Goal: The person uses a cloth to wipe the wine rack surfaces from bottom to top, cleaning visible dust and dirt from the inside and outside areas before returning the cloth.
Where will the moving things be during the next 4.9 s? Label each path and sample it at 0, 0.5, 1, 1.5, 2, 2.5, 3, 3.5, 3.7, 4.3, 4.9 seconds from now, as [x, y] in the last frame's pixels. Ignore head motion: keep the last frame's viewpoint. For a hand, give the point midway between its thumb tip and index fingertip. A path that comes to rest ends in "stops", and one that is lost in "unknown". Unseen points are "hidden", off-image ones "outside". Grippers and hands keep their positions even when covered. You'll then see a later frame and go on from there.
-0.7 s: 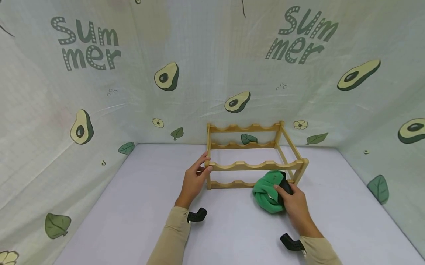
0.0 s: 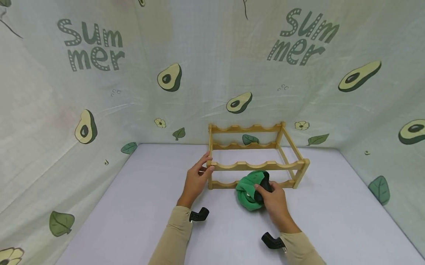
green cloth with black trim: [253, 190] [237, 191] [226, 191] [224, 191] [230, 191] [240, 193] [250, 193] [267, 194] [273, 193] [280, 193] [282, 193]
right hand: [262, 186] [245, 189] [234, 187] [231, 187] [238, 188] [248, 191] [260, 192] [278, 192] [283, 192] [292, 193] [294, 193]

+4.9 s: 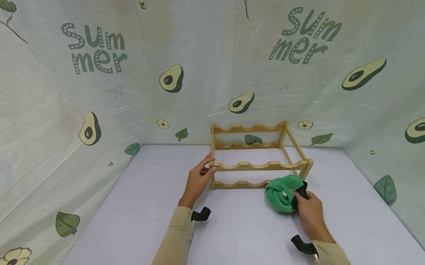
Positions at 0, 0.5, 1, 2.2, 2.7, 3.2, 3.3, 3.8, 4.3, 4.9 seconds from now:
green cloth with black trim: [286, 194] [291, 197] [299, 197] [311, 190] [314, 183] [320, 175] [320, 175] [319, 177] [317, 180] [313, 185]
right hand: [298, 194] [305, 196] [318, 194] [324, 188] [329, 181] [334, 172] [334, 172] [333, 175] [331, 178] [326, 183]

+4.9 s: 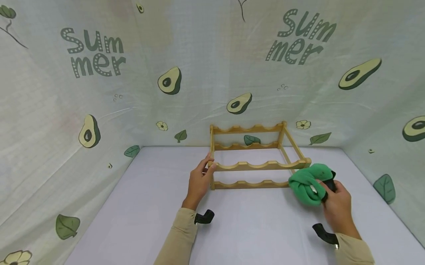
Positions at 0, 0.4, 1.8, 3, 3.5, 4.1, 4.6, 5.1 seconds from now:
green cloth with black trim: [311, 184] [308, 188] [313, 183] [298, 173] [288, 176] [270, 179] [253, 179] [240, 179]
right hand: [324, 181] [321, 186] [326, 180] [312, 172] [301, 175] [280, 179] [262, 178] [248, 177]

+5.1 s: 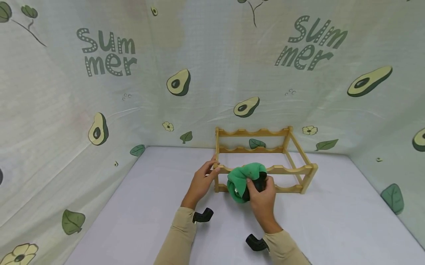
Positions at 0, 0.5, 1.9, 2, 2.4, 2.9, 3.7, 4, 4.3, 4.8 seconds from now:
green cloth with black trim: [246, 182] [239, 182] [257, 182] [260, 183] [272, 182] [285, 183] [307, 184] [310, 184] stops
right hand: [255, 180] [247, 180] [267, 182] [271, 182] [284, 181] [299, 182] [321, 184] stops

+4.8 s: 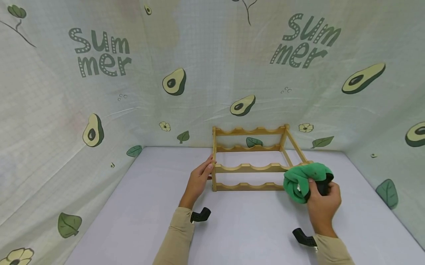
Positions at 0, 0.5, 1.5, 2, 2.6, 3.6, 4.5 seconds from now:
green cloth with black trim: [307, 182] [293, 181] [260, 180] [249, 180] [241, 183] [276, 169] [290, 163]
right hand: [320, 181] [306, 181] [270, 178] [257, 178] [248, 179] [289, 166] [303, 158]

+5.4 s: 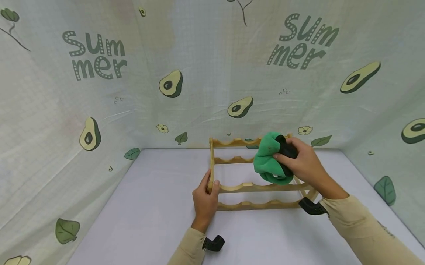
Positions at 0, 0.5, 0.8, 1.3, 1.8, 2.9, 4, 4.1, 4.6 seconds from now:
green cloth with black trim: [274, 158] [269, 161] [262, 162] [255, 158] [245, 161] [228, 168] [231, 169] [233, 170] [239, 169]
right hand: [280, 152] [270, 155] [260, 158] [252, 154] [242, 160] [224, 166] [231, 166] [232, 167] [238, 166]

